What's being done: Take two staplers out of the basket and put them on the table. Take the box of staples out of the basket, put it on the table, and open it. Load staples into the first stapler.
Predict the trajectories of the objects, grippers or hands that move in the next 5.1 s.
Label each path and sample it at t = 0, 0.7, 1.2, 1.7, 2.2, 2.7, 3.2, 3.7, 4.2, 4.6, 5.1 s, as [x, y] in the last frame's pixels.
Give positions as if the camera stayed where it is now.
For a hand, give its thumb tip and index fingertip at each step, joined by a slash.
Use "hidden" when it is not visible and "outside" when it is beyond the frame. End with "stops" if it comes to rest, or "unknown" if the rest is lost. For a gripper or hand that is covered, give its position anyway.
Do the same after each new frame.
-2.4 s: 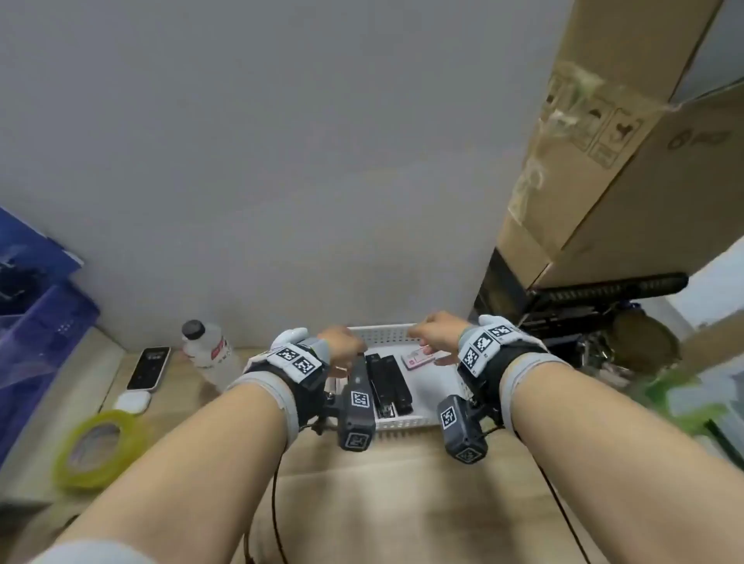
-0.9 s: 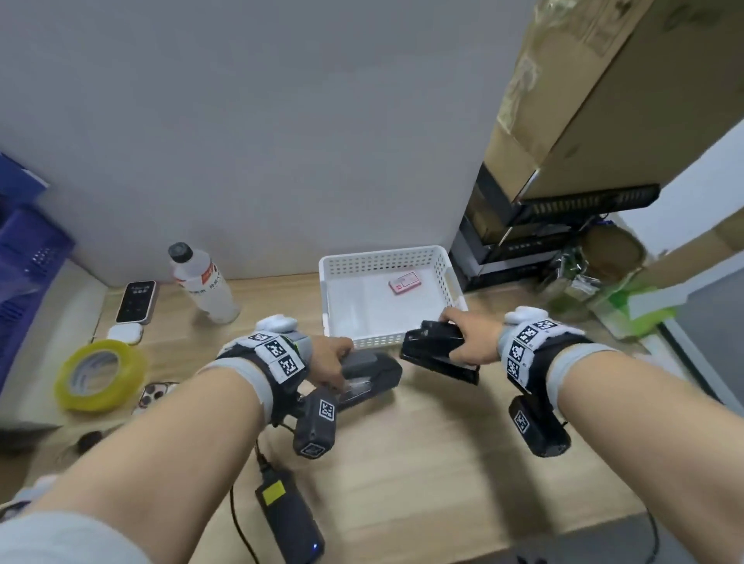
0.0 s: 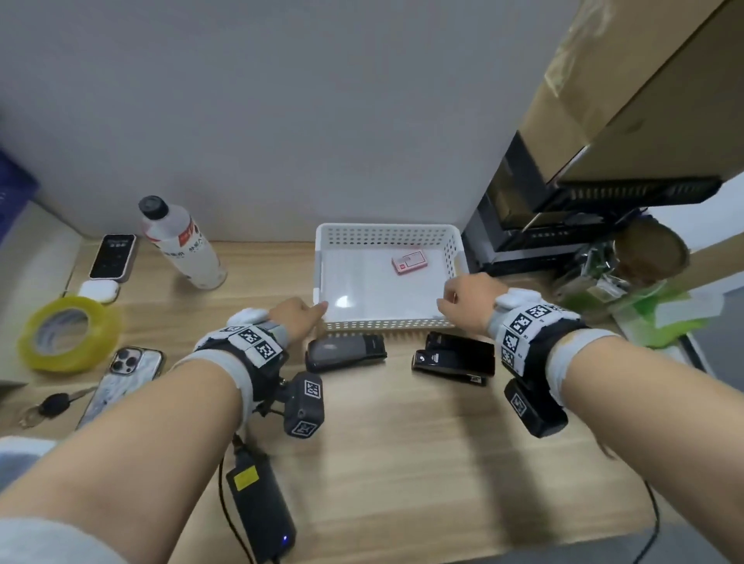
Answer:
dark gray stapler: [345, 351] [345, 351] [345, 351] [345, 351] [345, 351] [345, 351] [345, 351] [339, 354] [343, 344] [365, 343] [351, 374]
red and white staple box: [409, 262] [396, 275] [359, 324] [352, 388] [379, 416] [382, 392] [373, 389] stops
left hand: [327, 301]/[313, 325] [320, 304]/[320, 311] [305, 323]/[307, 318] [300, 364]/[297, 367] [348, 421]/[361, 400] [357, 396]/[375, 391] [319, 400]/[327, 393] [310, 386]/[306, 376] [326, 368]/[318, 358] [320, 366]/[311, 359] [331, 392]/[329, 385]
right hand: [440, 301]/[450, 309] [406, 273]/[405, 262] [367, 340]/[365, 315] [358, 402]/[355, 381] [391, 441]/[385, 417] [389, 418]/[390, 396] [379, 416]/[374, 395] [360, 411]/[359, 384] [324, 363]/[303, 335] [412, 342]/[415, 322] [363, 377]/[356, 374]

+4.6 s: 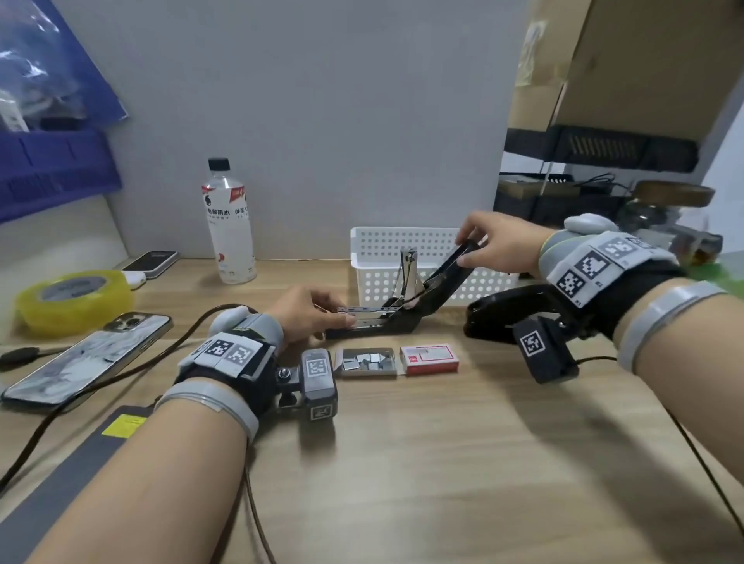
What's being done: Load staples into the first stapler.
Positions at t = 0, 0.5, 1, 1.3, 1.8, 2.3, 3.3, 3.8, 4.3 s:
dark gray stapler: [405, 309] [393, 319] [409, 312] [405, 313] [371, 321] stops
short silver strip of staples: hidden hidden hidden hidden [355, 294] [351, 285] [349, 277] [337, 310] [328, 280]
left hand: [354, 321]/[343, 319] [372, 321]/[368, 319] [378, 365]/[386, 356] [370, 352]/[375, 341] [351, 299]/[354, 292] [344, 290]/[347, 280] [326, 277]/[334, 272] [319, 284]/[325, 281] [323, 285]/[326, 279]
right hand: [460, 261]/[460, 246] [411, 275]/[403, 278] [385, 281]/[373, 287] [380, 279]/[367, 284] [353, 285]/[358, 282] [357, 281]/[352, 279] [349, 278]/[347, 278] [343, 308]/[336, 307] [337, 278]/[333, 275]

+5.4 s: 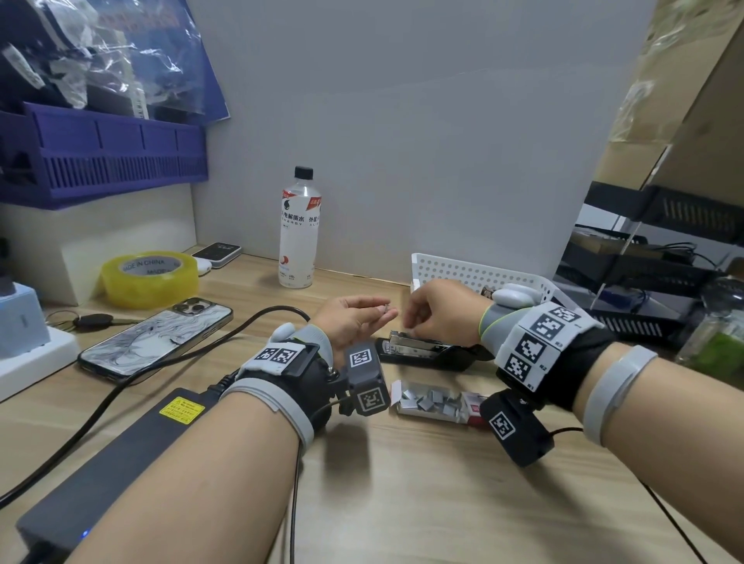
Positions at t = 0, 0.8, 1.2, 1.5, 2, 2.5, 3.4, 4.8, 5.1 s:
short silver strip of staples: hidden [382, 308] [385, 307] [392, 308] [389, 303] [397, 315] [411, 336] hidden hidden
left hand: [382, 313]/[388, 305] [382, 314]/[387, 305] [385, 309]/[390, 304] [383, 311]/[389, 305] [394, 308]/[386, 296] [372, 325]/[380, 303] [367, 332]/[381, 306] [369, 269]/[392, 289] [376, 269]/[400, 286]
right hand: [412, 329]/[406, 328] [414, 333]/[405, 330] [413, 321]/[408, 322] [404, 308]/[404, 321] [387, 302]/[390, 306] [415, 323]/[414, 321] [418, 339]/[412, 333] [383, 310]/[387, 303] [399, 306]/[391, 306]

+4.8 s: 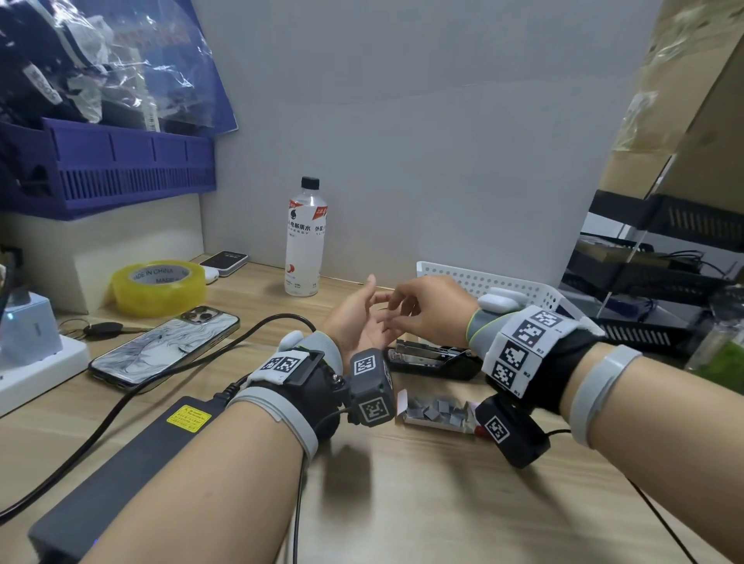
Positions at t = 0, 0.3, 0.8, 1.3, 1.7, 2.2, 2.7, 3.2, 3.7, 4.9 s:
left hand: [375, 278]/[398, 298] [382, 278]/[405, 295] [410, 346]/[416, 333] [411, 351]/[415, 332] [411, 351]/[414, 333] [410, 351]/[415, 334] [413, 350]/[416, 333] [412, 349]/[415, 333] [411, 349]/[415, 334] [437, 347]/[436, 337]
right hand: [389, 318]/[393, 312] [404, 315]/[396, 315] [439, 341]/[416, 333] [437, 345]/[419, 334] [434, 350]/[422, 340] [435, 345]/[426, 345] [438, 348]/[429, 349] [441, 346]/[428, 350] [440, 345]/[428, 343] [460, 394]/[457, 397]

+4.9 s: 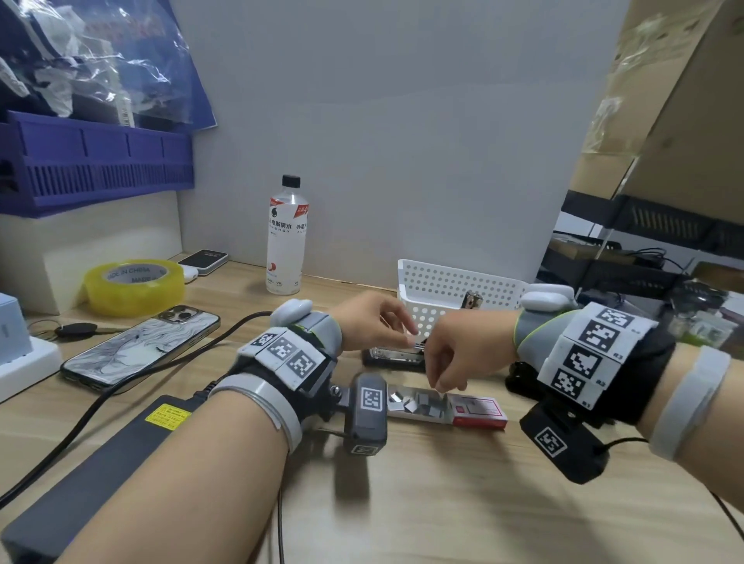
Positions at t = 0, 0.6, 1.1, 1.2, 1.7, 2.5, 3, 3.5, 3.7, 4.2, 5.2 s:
dark gray stapler: [407, 357] [465, 321] [465, 321] [465, 321] [465, 321] [465, 321] [465, 321] [404, 357] [406, 355] [410, 356] [433, 351]
left hand: [416, 342]/[416, 332] [421, 408]/[419, 384] [417, 399]/[416, 387] [417, 396]/[416, 385] [416, 361]/[427, 359] [418, 323]/[417, 326] [399, 333]/[396, 330] [396, 350]/[393, 342] stops
right hand: [439, 387]/[435, 390] [434, 412]/[434, 400] [443, 385]/[430, 391] [439, 383]/[431, 387] [424, 347]/[428, 342] [414, 323]/[419, 317] [426, 330]/[419, 336] [422, 344]/[420, 346] [423, 331]/[415, 339] [440, 314]/[427, 329] [494, 286]/[489, 286]

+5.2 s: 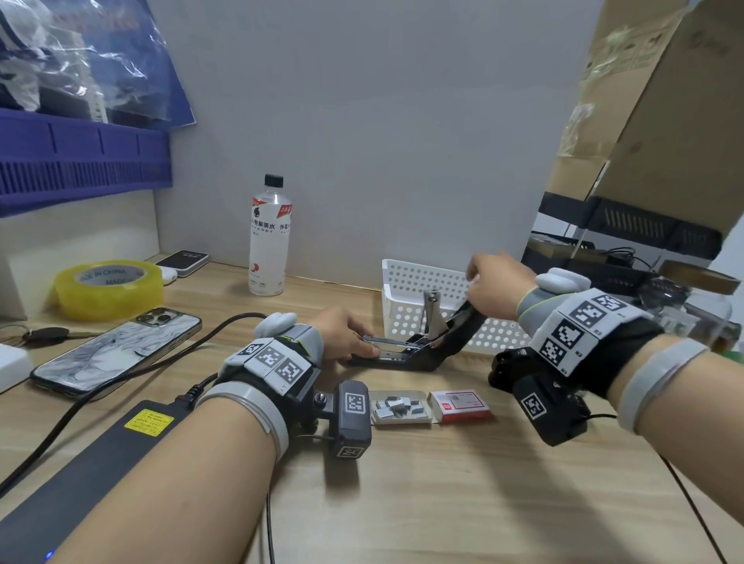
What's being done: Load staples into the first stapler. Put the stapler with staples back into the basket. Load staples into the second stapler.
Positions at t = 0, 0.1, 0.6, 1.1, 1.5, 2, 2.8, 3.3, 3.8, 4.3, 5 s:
dark gray stapler: [418, 349] [416, 347] [397, 340] [400, 318] [422, 255] [403, 285] [412, 285] stops
black stapler: [511, 370] [511, 370] [511, 370] [511, 370] [511, 370] [511, 370] [548, 377] [431, 346] [425, 343] [398, 338] [417, 327]
left hand: [381, 349]/[377, 340] [378, 351]/[376, 341] [388, 309]/[378, 334] [373, 281]/[375, 308] [381, 283]/[381, 284] [390, 293]/[389, 293] [493, 358]/[492, 367] [393, 346]/[387, 335] [385, 347]/[380, 337] [358, 340]/[359, 324] [419, 427]/[426, 411]
right hand: [477, 284]/[472, 285] [435, 279]/[435, 269] [406, 345]/[396, 319] [414, 345]/[423, 325] [423, 273]/[426, 252] [406, 305]/[413, 287] [562, 367]/[541, 348] [438, 332]/[425, 319] [462, 357]/[463, 348] [479, 372]/[483, 363] [439, 428]/[429, 411]

